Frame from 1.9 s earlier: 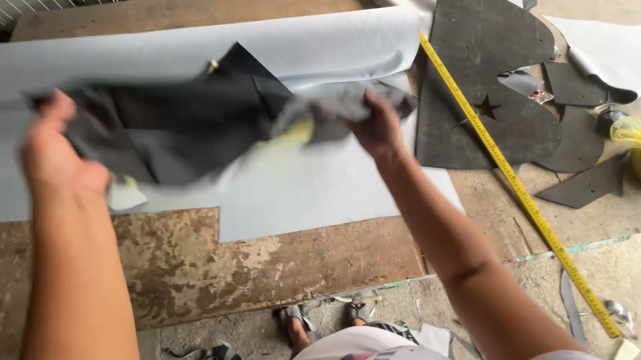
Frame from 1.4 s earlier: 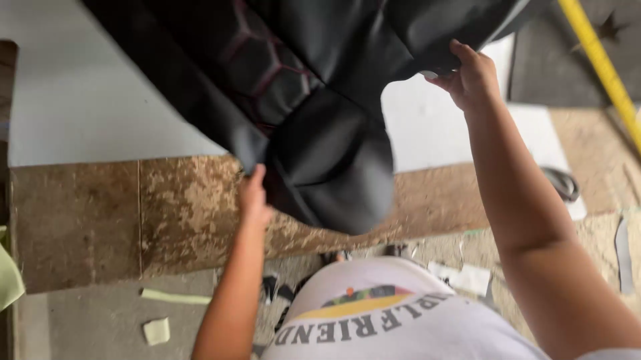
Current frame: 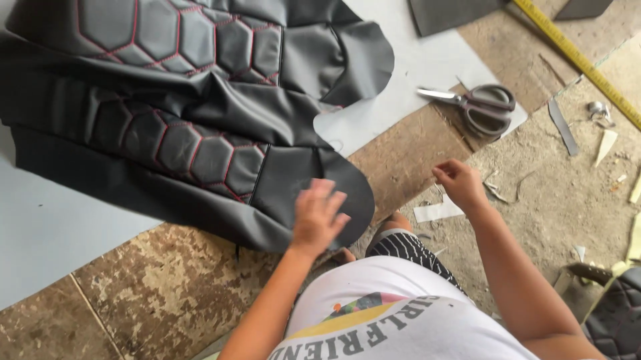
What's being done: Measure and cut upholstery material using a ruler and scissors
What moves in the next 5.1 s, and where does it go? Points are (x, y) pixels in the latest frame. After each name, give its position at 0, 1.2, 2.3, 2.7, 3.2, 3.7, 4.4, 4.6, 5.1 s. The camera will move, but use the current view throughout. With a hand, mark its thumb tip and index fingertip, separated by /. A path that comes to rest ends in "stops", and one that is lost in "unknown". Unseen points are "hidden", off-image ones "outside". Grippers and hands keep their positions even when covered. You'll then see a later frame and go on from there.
black seat cover with red stitching: (195, 105) (226, 95) outside outside stops
scissors: (473, 105) (473, 105) (473, 105) (466, 107) (474, 106) (471, 105) (559, 8) (549, 14) (555, 15)
left hand: (339, 215)/(336, 193) (151, 192)/(143, 197) (387, 186)/(388, 184) (385, 199)/(386, 196) (443, 128)/(445, 124) (480, 119)/(476, 120) (511, 88)/(493, 90) (500, 66)/(482, 95) (490, 93)/(495, 103)
right hand: (433, 170)/(436, 168) outside (421, 36)/(402, 43) (461, 132)/(462, 109) (492, 114)/(473, 82) (491, 118)/(464, 101) (538, 43)/(533, 41) (527, 48)/(517, 53) (530, 51)/(528, 53)

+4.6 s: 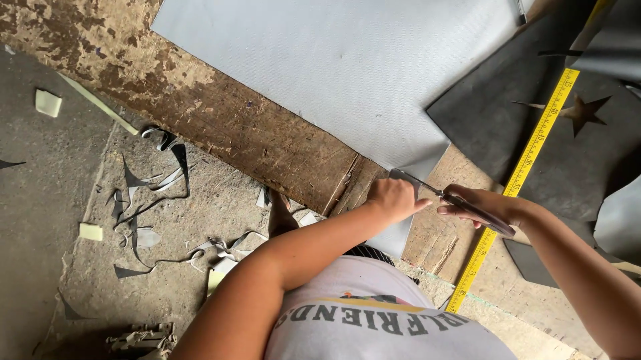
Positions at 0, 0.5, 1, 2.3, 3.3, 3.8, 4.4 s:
scissors: (459, 203) (457, 208) (466, 206) (549, 236) (513, 233) stops
long yellow ruler: (531, 150) (531, 150) (531, 150) (531, 150) hidden hidden (309, 108)
small gray vinyl offcut: hidden hidden (393, 228) (382, 219) (375, 219) hidden hidden
left hand: (432, 204)/(399, 203) (406, 211)/(398, 219) (441, 220)/(406, 218) (414, 209)/(397, 206) (250, 95)/(252, 90) (210, 55)/(200, 42) (235, 42)/(187, 3)
right hand: (440, 212)/(442, 209) (442, 218)/(444, 220) (454, 204)/(458, 214) (515, 238)/(522, 235) unknown

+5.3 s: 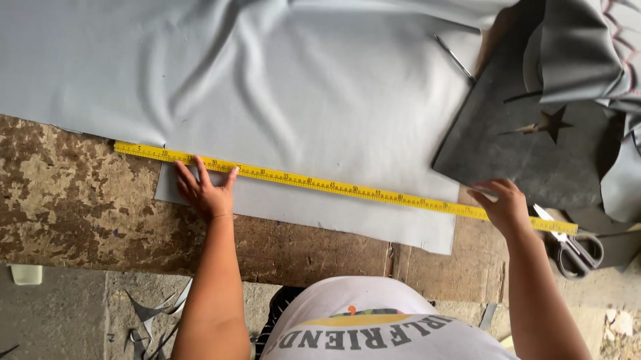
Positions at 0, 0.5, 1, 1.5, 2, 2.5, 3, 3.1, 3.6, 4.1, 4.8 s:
scissors: (569, 243) (569, 243) (569, 243) (569, 243) (569, 243) (569, 243) (569, 243) (569, 243) (569, 243) (557, 241) (569, 256)
long yellow ruler: (346, 188) (350, 197) (332, 185) (282, 175) (353, 190) (332, 192) (359, 46) (357, 44) (438, 84) stops
ballpoint pen: (455, 58) (456, 54) (290, 102) (204, 141) (464, 211) (424, 216) (433, 104) (424, 113) (413, 61) stops
left hand: (237, 167)/(196, 154) (242, 174)/(220, 160) (246, 172)/(192, 160) (248, 171)/(191, 161) (245, 170)/(189, 158) (221, 174)/(180, 163) (226, 176)/(201, 164) (233, 177)/(211, 166) (407, 237)/(415, 219) (447, 209)/(449, 194) (425, 229)/(427, 232)
right hand: (472, 192)/(474, 185) (461, 68)/(466, 51) (267, 104)/(264, 103) (182, 147)/(185, 149) (439, 205)/(436, 211) (416, 217)/(420, 219) (432, 105)/(455, 102) (427, 118)/(448, 110) (489, 176)/(497, 160) (550, 266)/(554, 233) (549, 259)/(533, 243)

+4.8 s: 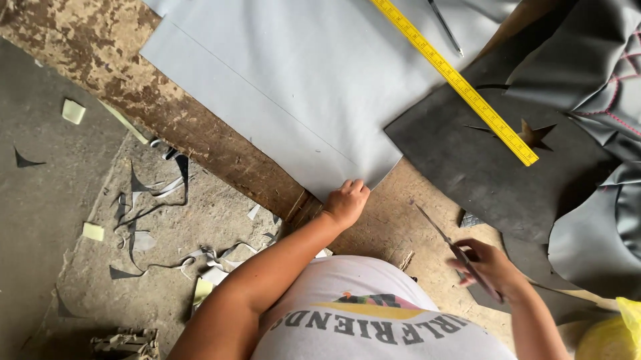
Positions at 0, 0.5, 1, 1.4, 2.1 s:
scissors: (463, 258) (393, 213) (366, 203) (328, 189) (273, 162)
large gray vinyl sheet on a roll: (311, 70) (298, 86) (294, 89) (289, 78) (277, 59)
left hand: (360, 192)/(362, 196) (356, 200)/(356, 203) (346, 205)/(343, 211) (330, 214)/(328, 216) (272, 222)/(276, 216)
right hand: (452, 263)/(451, 247) (377, 216)/(384, 214) (349, 205)/(359, 204) (315, 189)/(329, 194) (260, 157)/(278, 168)

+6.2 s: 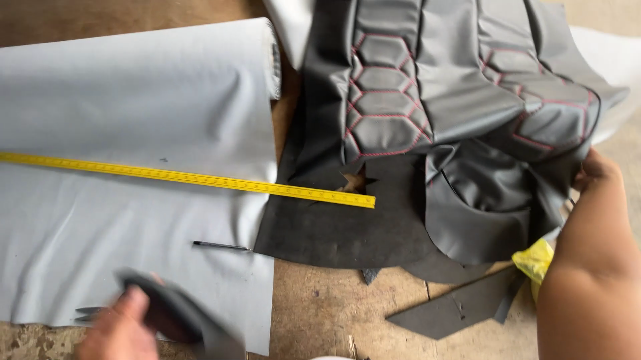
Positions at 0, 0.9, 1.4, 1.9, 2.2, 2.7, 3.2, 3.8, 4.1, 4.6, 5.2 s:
scissors: (92, 314) (92, 314) (92, 314) (92, 314) (92, 314) (140, 309) (138, 353) outside outside outside outside
long black vinyl strip with gray backing: (180, 315) (314, 194) stops
irregular gray vinyl remnant: (611, 70) outside (292, 201) (121, 257) (130, 256) (102, 255) (114, 265) (148, 268) stops
left hand: (137, 290)/(144, 283) (361, 304)/(372, 279) outside/(174, 332) (92, 309)/(94, 302) (140, 321)/(134, 306) (123, 318)/(133, 309) (146, 335)/(142, 324) (198, 350)/(194, 337) (195, 353)/(191, 339) (201, 357)/(198, 345) (199, 357)/(196, 346)
right hand: (589, 124)/(589, 144) outside unknown

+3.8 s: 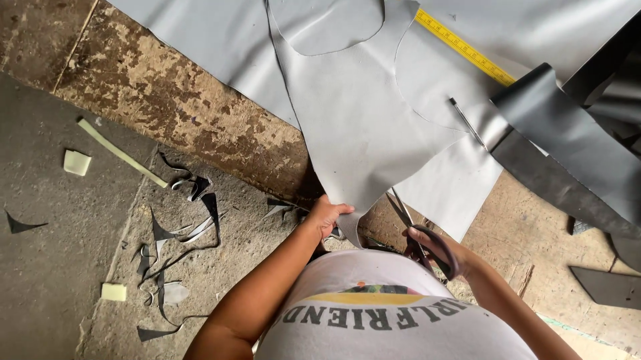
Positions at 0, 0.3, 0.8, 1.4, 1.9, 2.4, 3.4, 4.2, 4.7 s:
scissors: (423, 238) (424, 243) (401, 228) (403, 225) (396, 216) (375, 188) (337, 122) (326, 141) (342, 201)
irregular gray vinyl remnant: (356, 115) (356, 119) (356, 118) (357, 118) (362, 127) (363, 129) (363, 113) (356, 113) (356, 113)
gray vinyl strip with thin tail: hidden hidden hidden hidden hidden hidden (334, 166) (306, 158) (299, 179)
left hand: (358, 208)/(348, 196) (356, 209)/(347, 197) (354, 215)/(344, 204) (357, 214)/(348, 205) (361, 221)/(348, 211) (361, 232)/(355, 216) (361, 242)/(358, 226) (326, 208)/(307, 186) (290, 162)/(281, 142)
right hand: (407, 227)/(399, 241) (409, 236)/(405, 246) (390, 222)/(386, 235) (389, 221)/(387, 235) (383, 203)/(385, 223) (363, 177)/(363, 195) (316, 113)/(319, 135) (328, 154)/(334, 148) (338, 204)/(345, 193)

